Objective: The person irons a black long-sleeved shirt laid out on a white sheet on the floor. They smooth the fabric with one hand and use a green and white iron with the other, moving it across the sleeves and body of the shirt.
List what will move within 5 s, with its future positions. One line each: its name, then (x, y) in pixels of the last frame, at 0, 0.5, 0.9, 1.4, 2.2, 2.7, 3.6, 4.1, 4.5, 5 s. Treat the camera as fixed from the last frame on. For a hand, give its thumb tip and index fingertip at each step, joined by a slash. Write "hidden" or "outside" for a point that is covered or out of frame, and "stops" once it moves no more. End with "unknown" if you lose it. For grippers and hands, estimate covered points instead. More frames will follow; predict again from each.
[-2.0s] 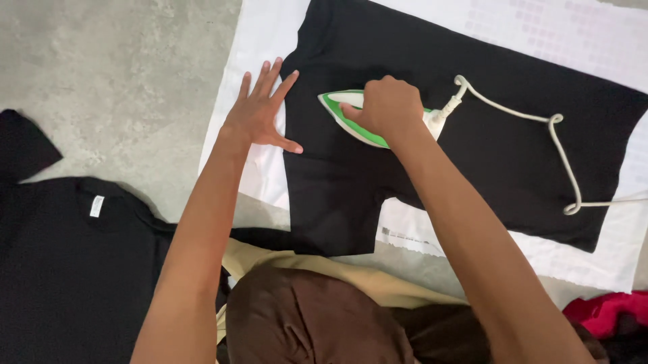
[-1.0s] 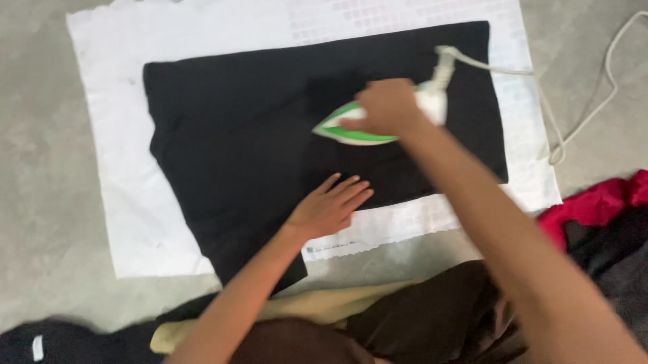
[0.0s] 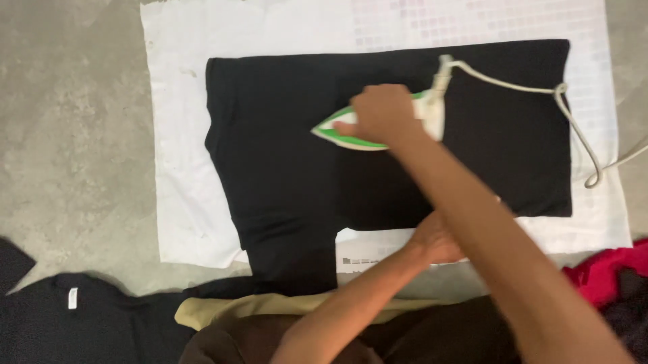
green and white iron: (379, 122) (462, 118) (487, 127) (343, 139) (394, 135) (377, 134) (524, 139) (508, 134) (519, 142) (543, 129)
black long-sleeved shirt: (375, 152) (375, 152) (375, 152) (375, 152) (375, 152) (375, 152) (375, 152) (380, 154) (362, 144) (342, 133)
left hand: (486, 240)/(490, 200) (477, 249)/(500, 221) (473, 247)/(495, 219) (477, 247)/(493, 224) (294, 176)/(265, 123) (297, 176)/(261, 120) (246, 142)/(255, 137) (254, 78)/(251, 67) unknown
right hand: (336, 127)/(368, 116) (424, 114)/(463, 112) (454, 119)/(490, 126) (300, 149)/(319, 139) (354, 143)/(392, 131) (335, 142)/(376, 128) (555, 115)/(557, 121) (531, 119)/(536, 136) (546, 132)/(546, 139) (576, 115)/(564, 162)

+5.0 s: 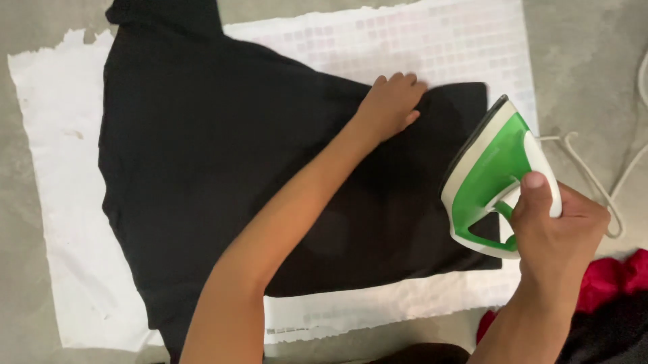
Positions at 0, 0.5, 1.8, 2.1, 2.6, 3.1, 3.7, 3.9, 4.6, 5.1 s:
green and white iron: (496, 182) (546, 186) (581, 203) (594, 215) (357, 206) (327, 142) (307, 172) (423, 168) (405, 191) (421, 132)
black long-sleeved shirt: (278, 172) (280, 177) (297, 161) stops
left hand: (417, 112)/(423, 80) (426, 145)/(450, 110) (448, 227)/(459, 220) (457, 300)/(474, 272) (161, 175)/(157, 154) (171, 167)/(152, 131) (166, 172)/(148, 133) (167, 169)/(148, 132) (172, 168)/(155, 130) (172, 169)/(153, 132)
right hand: (533, 169)/(522, 222) (598, 174)/(566, 227) (632, 191)/(605, 224) outside/(633, 213) (318, 204)/(358, 197) (284, 122)/(336, 125) (263, 170)/(309, 162) (388, 157)/(433, 162) (363, 193)/(401, 188) (381, 117)/(435, 117)

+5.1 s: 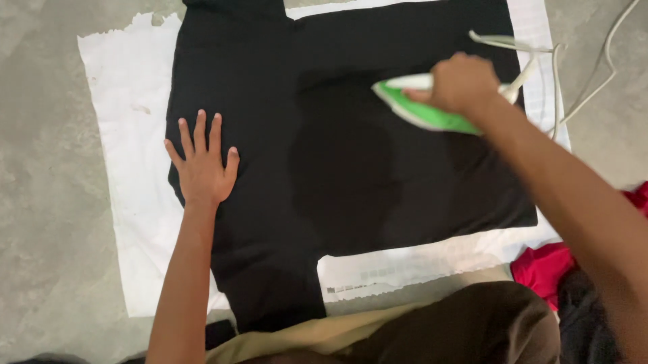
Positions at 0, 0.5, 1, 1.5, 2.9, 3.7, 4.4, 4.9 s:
green and white iron: (443, 102) (405, 78) (474, 33) (355, 53) (271, 86) (298, 119) (348, 126) (454, 131)
left hand: (232, 149)/(214, 118) (237, 149)/(219, 117) (239, 150)/(218, 117) (235, 151)/(209, 116) (234, 149)/(197, 124) (215, 150)/(205, 118) (210, 153)/(201, 122) (212, 155)/(200, 123)
right hand: (409, 92)/(453, 89) (368, 65)/(409, 64) (438, 12)/(467, 13) (311, 53)/(353, 40) (233, 94)/(260, 65) (260, 131)/(294, 107) (309, 143)/(342, 125) (423, 153)/(454, 136)

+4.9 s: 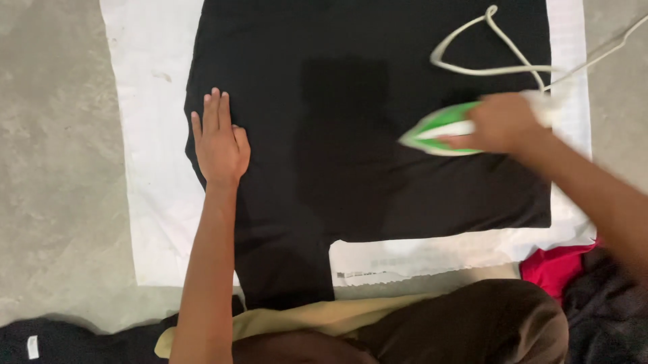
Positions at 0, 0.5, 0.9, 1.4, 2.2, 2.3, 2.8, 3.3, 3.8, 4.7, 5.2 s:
green and white iron: (476, 126) (381, 144) (469, 164) (364, 146) (335, 75) (374, 74) (472, 68) (365, 76) (474, 59) (486, 59) (282, 57)
left hand: (233, 129)/(224, 96) (234, 129)/(225, 97) (233, 130)/(222, 98) (240, 127)/(231, 94) (252, 131)/(244, 97) (254, 128)/(247, 95) (250, 130)/(242, 96) (249, 131)/(241, 98) (245, 132)/(235, 98) (243, 135)/(231, 100) (249, 132)/(215, 100)
right hand: (442, 146)/(475, 132) (343, 166)/(375, 151) (427, 190)/(460, 174) (326, 166)/(361, 151) (293, 74)/(324, 58) (334, 69)/(367, 54) (426, 64)/(471, 57) (335, 77)/(351, 53) (448, 28)/(476, 45) (462, 31)/(490, 42) (242, 57)/(279, 41)

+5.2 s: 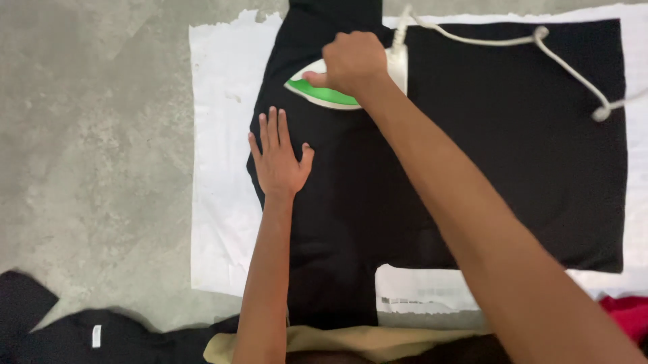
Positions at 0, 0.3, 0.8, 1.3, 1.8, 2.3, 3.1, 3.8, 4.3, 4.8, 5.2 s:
green and white iron: (348, 82) (445, 100) (392, 145) (521, 147) (355, 135) (313, 129) (310, 132) (308, 135) (303, 132) (302, 137) (300, 126)
left hand: (305, 149)/(280, 115) (306, 151)/(282, 116) (298, 148)/(295, 115) (285, 141)/(277, 112) (276, 180)/(272, 156) (279, 181)/(278, 162) (267, 182)/(272, 167) (269, 184)/(268, 167) (268, 185)/(265, 164) (270, 180)/(265, 177) (266, 183)/(264, 162)
right hand: (311, 79)/(348, 67) (404, 102)/(450, 92) (355, 153)/(387, 138) (489, 135)/(533, 136) (326, 126)/(363, 126) (283, 127)/(313, 113) (277, 132)/(296, 120) (282, 137)/(301, 117) (280, 139)/(303, 117) (277, 149)/(299, 122) (269, 127)/(301, 109)

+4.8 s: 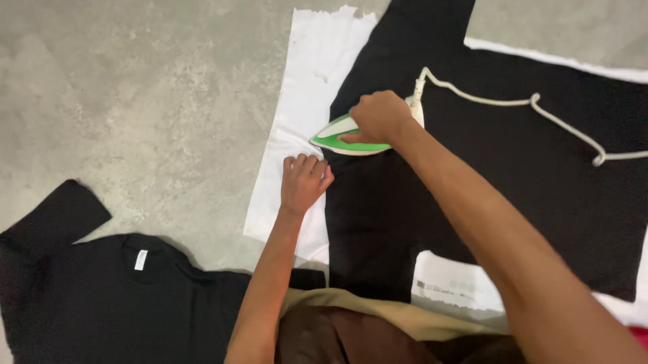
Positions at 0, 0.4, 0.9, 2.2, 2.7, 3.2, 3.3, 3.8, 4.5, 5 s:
green and white iron: (369, 130) (369, 120) (381, 114) (537, 219) (441, 208) (599, 274) (594, 269) (430, 211) (587, 279) (404, 200)
left hand: (331, 163)/(326, 160) (327, 165)/(331, 145) (329, 167)/(328, 148) (320, 168)/(324, 139) (362, 245)/(358, 169) (355, 242)/(352, 167) (354, 242)/(351, 166) (360, 242)/(354, 165) (354, 240)/(349, 169) (356, 241)/(336, 165)
right hand: (345, 136)/(367, 117) (343, 115)/(372, 106) (349, 105)/(380, 101) (504, 222)/(528, 219) (407, 209)/(428, 204) (571, 270)/(595, 274) (568, 267)/(590, 270) (396, 215)/(421, 204) (549, 275)/(585, 281) (370, 207)/(398, 192)

